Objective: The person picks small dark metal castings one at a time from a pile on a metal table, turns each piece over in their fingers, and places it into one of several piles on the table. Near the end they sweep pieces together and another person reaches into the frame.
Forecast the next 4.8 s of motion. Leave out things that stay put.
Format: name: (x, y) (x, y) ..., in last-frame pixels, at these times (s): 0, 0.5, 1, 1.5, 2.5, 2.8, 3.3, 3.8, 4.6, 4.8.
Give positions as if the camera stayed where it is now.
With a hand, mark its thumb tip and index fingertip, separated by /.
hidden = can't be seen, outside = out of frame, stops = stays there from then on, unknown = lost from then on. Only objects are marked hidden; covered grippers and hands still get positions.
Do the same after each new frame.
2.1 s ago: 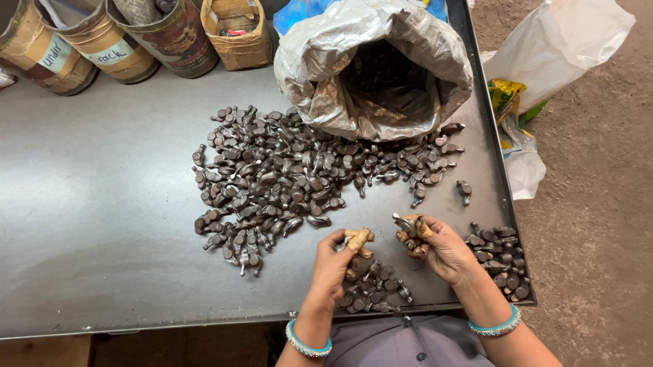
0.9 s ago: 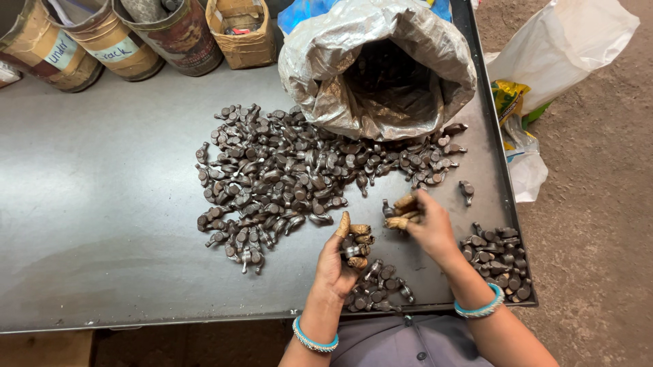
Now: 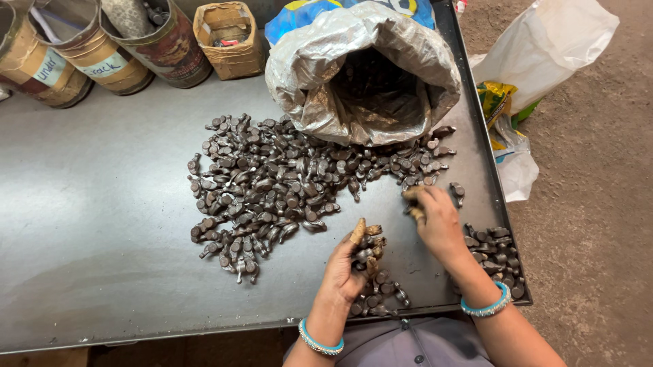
small dark metal casting: (412, 205) (396, 224) (373, 269) hidden hidden hidden hidden hidden hidden hidden
small dark metal casting: hidden hidden hidden (405, 176) (398, 230) hidden hidden hidden hidden hidden
small dark metal casting: hidden hidden hidden hidden hidden (412, 218) (404, 220) (397, 225) hidden hidden
small dark metal casting: hidden hidden hidden hidden (424, 190) (424, 190) (424, 190) (424, 190) (408, 209) (412, 219)
handful of dark metal castings: (363, 254) (350, 251) (348, 254) (360, 269) (358, 260) (356, 260) (355, 261) (360, 263) stops
left hand: (358, 226)/(373, 230) (340, 226)/(355, 227) (344, 228)/(354, 231) (361, 240)/(368, 244) (353, 232)/(367, 233) (353, 230)/(365, 233) (350, 233)/(362, 234) (357, 235)/(366, 232) (354, 230)/(369, 241) (357, 231)/(368, 239)
right hand: (416, 209)/(408, 192) (398, 233)/(396, 213) (386, 268)/(381, 253) (407, 182)/(407, 164) (412, 241)/(402, 229) (412, 230)/(403, 214) (410, 227)/(408, 214) (414, 227)/(399, 221) (414, 215)/(415, 199) (422, 222)/(418, 211)

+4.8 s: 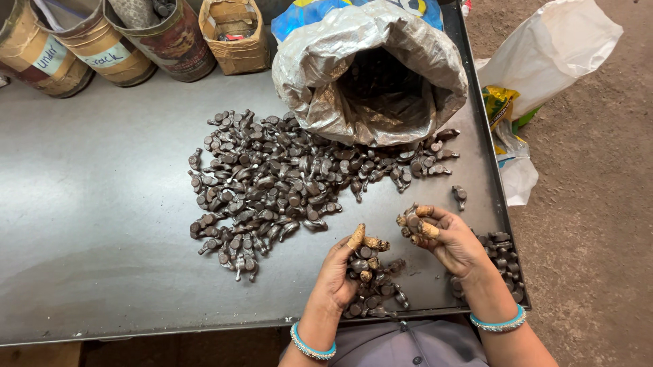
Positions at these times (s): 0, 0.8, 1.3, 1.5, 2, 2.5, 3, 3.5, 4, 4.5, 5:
small dark metal casting: hidden (400, 213) (402, 215) (413, 217) (411, 174) hidden hidden hidden hidden hidden hidden
handful of dark metal castings: (362, 262) (360, 255) (355, 256) (357, 255) (369, 173) hidden hidden hidden hidden hidden hidden
bunch of dark metal castings: hidden hidden hidden hidden hidden (317, 193) (325, 211) (384, 198) (377, 193) stops
left hand: (357, 231)/(367, 239) (345, 228)/(368, 235) (342, 234)/(359, 236) (345, 235)/(360, 237) (342, 154)/(367, 155) (316, 206)/(295, 188) (330, 244)/(294, 209) (375, 223)/(360, 192) (344, 249)/(332, 226) (342, 239)/(331, 214) (368, 232)/(373, 221)
right hand: (422, 224)/(418, 213) (408, 220)/(410, 200) (411, 222)/(410, 208) (426, 224)/(411, 214) (422, 170)/(415, 163) (330, 191)/(326, 168) (341, 220)/(320, 203) (409, 204)/(401, 189) (423, 251)/(409, 243) (410, 237)/(413, 222) (416, 239)/(405, 232)

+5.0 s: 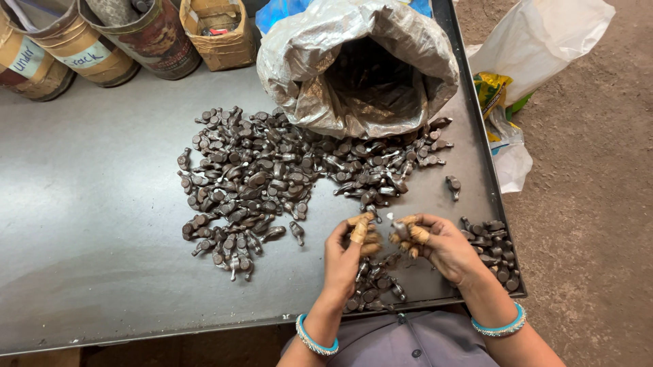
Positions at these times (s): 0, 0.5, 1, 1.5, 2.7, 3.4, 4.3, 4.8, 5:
small dark metal casting: (400, 228) (351, 249) (353, 251) (351, 251) hidden hidden hidden hidden hidden
small dark metal casting: hidden (394, 188) (423, 209) (417, 225) hidden hidden hidden hidden hidden
small dark metal casting: hidden hidden hidden hidden (373, 210) (389, 232) hidden hidden hidden
small dark metal casting: hidden hidden hidden hidden hidden (372, 210) (392, 226) (398, 227) (403, 230)
left hand: (364, 226)/(368, 215) (344, 223)/(360, 227) (347, 224)/(361, 228) (345, 226)/(358, 229) (355, 229)/(354, 223) (372, 236)/(372, 233) (339, 270)/(332, 264) (350, 246)/(352, 241) (361, 244)/(361, 239)
right hand: (412, 230)/(401, 224) (402, 189)/(408, 170) (434, 211)/(421, 199) (427, 229)/(418, 208) (388, 209)/(381, 195) (400, 235)/(393, 222) (394, 238)/(387, 216) (401, 237)/(395, 221) (406, 236)/(400, 221)

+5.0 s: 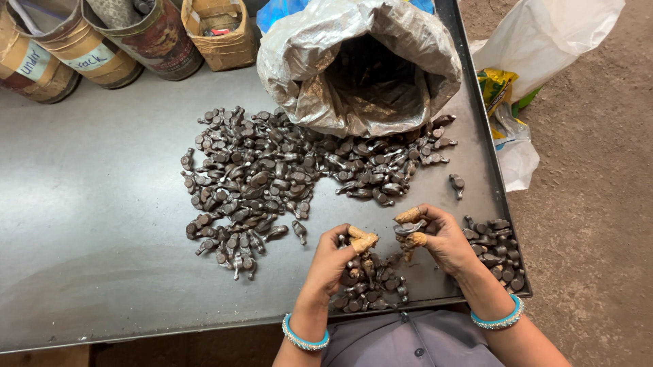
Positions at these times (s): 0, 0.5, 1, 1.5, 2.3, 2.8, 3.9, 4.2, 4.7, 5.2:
small dark metal casting: (407, 228) (398, 240) hidden hidden hidden hidden hidden hidden hidden hidden
small dark metal casting: hidden hidden (381, 184) (394, 222) (389, 243) hidden hidden hidden hidden hidden
small dark metal casting: hidden hidden hidden hidden hidden (392, 194) (399, 227) (398, 225) (390, 255) hidden
handful of dark metal castings: (359, 260) (372, 258) (356, 251) (373, 256) (375, 259) (348, 252) (374, 262) (376, 263) (361, 263) hidden
left hand: (364, 243)/(365, 238) (358, 222)/(382, 233) (354, 223)/(360, 223) (381, 234)/(380, 227) (369, 221)/(385, 235) (345, 228)/(355, 224) (377, 230)/(389, 233) (379, 230)/(390, 235) (381, 260)/(380, 269) (344, 293)/(347, 280)
right hand: (410, 235)/(404, 219) (391, 244)/(393, 237) (388, 185)/(377, 170) (406, 222)/(404, 208) (401, 235)/(395, 226) (398, 200)/(388, 187) (413, 225)/(403, 215) (415, 219)/(410, 222) (404, 226)/(400, 216) (388, 226)/(369, 218)

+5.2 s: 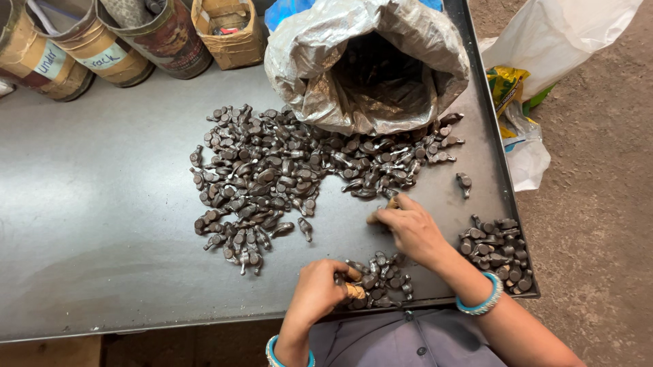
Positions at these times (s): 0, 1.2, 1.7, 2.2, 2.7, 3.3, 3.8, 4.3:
small dark metal casting: (388, 209) (409, 223) (401, 238) hidden hidden hidden hidden hidden
small dark metal casting: hidden hidden hidden (391, 195) (406, 217) (399, 222) stops
handful of dark metal castings: hidden (370, 243) (375, 250) (363, 248) (350, 245) (373, 256) (375, 257) (370, 249)
left hand: (349, 291)/(352, 278) (369, 217)/(375, 218) (392, 227)/(393, 223) (371, 272)/(377, 261) (368, 248)/(364, 235) (381, 233)/(382, 235) (379, 227)/(390, 231) (389, 241)/(383, 236)
right hand: (394, 225)/(375, 217) (421, 223)/(417, 211) (413, 233)/(408, 219) (401, 204)/(388, 188) (400, 228)/(397, 212) (411, 220)/(401, 212) (416, 217)/(410, 219) (412, 227)/(402, 213)

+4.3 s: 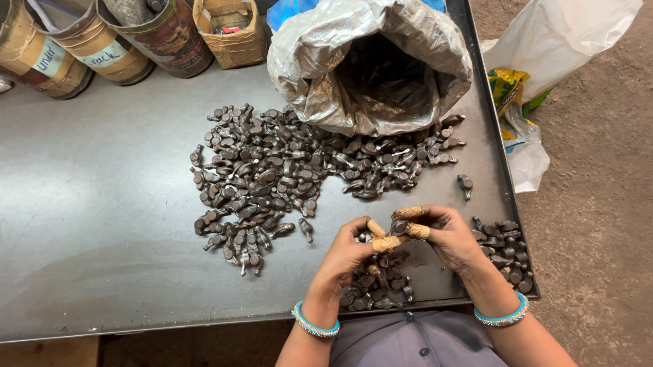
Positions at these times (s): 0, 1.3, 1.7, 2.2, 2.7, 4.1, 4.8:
small dark metal casting: hidden (408, 186) (405, 235) hidden hidden hidden hidden
small dark metal casting: hidden hidden (407, 189) (408, 197) (416, 208) hidden hidden
small dark metal casting: hidden hidden (424, 180) (424, 180) (424, 180) (421, 203) hidden
handful of dark metal castings: (369, 250) hidden hidden hidden (357, 240) (364, 244) (374, 74)
left hand: (389, 242)/(383, 237) (370, 258)/(363, 238) (376, 265)/(382, 226) (379, 278)/(387, 252) (379, 250)/(381, 236) (364, 209)/(384, 214) (355, 59)/(370, 46)
right hand: (412, 228)/(402, 214) (420, 193)/(419, 172) (407, 234)/(405, 215) (418, 205)/(419, 187) (428, 213)/(414, 202) (429, 200)/(415, 193) (394, 187)/(386, 157)

